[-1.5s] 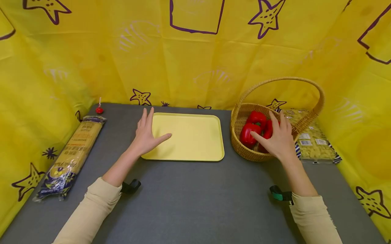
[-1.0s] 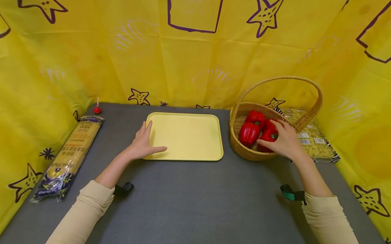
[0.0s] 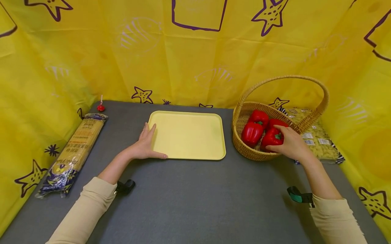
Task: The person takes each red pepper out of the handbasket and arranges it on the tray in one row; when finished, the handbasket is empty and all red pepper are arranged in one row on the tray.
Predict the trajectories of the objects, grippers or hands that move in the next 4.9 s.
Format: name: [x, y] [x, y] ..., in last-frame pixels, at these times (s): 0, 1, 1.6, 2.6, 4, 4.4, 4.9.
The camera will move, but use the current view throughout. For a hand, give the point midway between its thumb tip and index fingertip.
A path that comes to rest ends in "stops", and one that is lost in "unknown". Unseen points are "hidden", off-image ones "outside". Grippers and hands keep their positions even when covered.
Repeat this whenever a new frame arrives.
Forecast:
red bell pepper: [272, 138] [274, 132] [264, 129] [224, 129] [188, 128] [181, 127] [171, 123]
right hand: [270, 136] [271, 129] [259, 125] [220, 125] [184, 126] [177, 125] [166, 121]

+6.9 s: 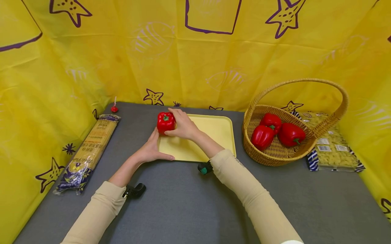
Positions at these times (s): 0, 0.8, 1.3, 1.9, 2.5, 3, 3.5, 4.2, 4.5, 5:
right hand: [163, 120] [180, 123] [196, 125] [221, 131] [249, 133] [267, 127] [265, 129] [262, 130] [260, 131] [259, 133]

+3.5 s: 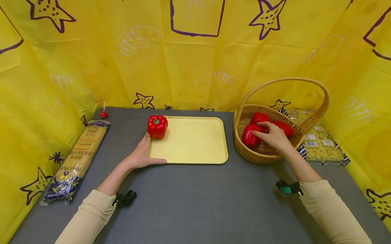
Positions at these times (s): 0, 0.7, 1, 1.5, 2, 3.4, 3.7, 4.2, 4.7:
red bell pepper: [251, 136] [251, 135] [251, 135] [252, 135] [255, 133] [256, 132] [258, 131] [259, 129] [254, 129]

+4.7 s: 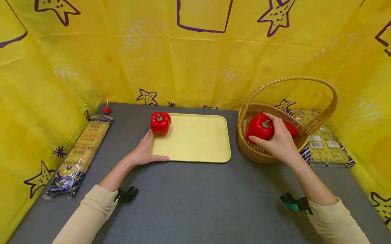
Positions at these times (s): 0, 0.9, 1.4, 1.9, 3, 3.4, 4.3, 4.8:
red bell pepper: [260, 129] [232, 136] [221, 140] [212, 139] [195, 131] [190, 129] [182, 126] [179, 125]
right hand: [256, 125] [227, 134] [216, 138] [207, 137] [189, 130] [185, 127] [177, 124] [176, 122]

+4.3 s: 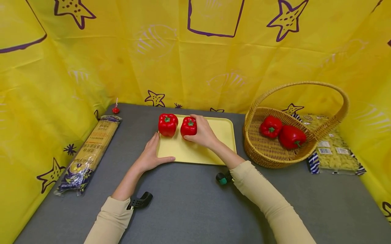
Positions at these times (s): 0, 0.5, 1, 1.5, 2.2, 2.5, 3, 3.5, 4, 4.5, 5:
right hand: [184, 125] [183, 124] [182, 125] [183, 125] [191, 127] [198, 128] [210, 132] [226, 135] [248, 136] [263, 131] [265, 128]

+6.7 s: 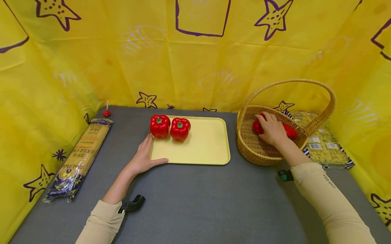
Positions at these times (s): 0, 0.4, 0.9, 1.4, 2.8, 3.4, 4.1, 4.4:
red bell pepper: [260, 125] [259, 126] [259, 127] [260, 131] [265, 136] [258, 137] [248, 138] [241, 139]
right hand: [257, 125] [255, 125] [255, 127] [256, 130] [262, 135] [255, 137] [244, 138] [238, 139]

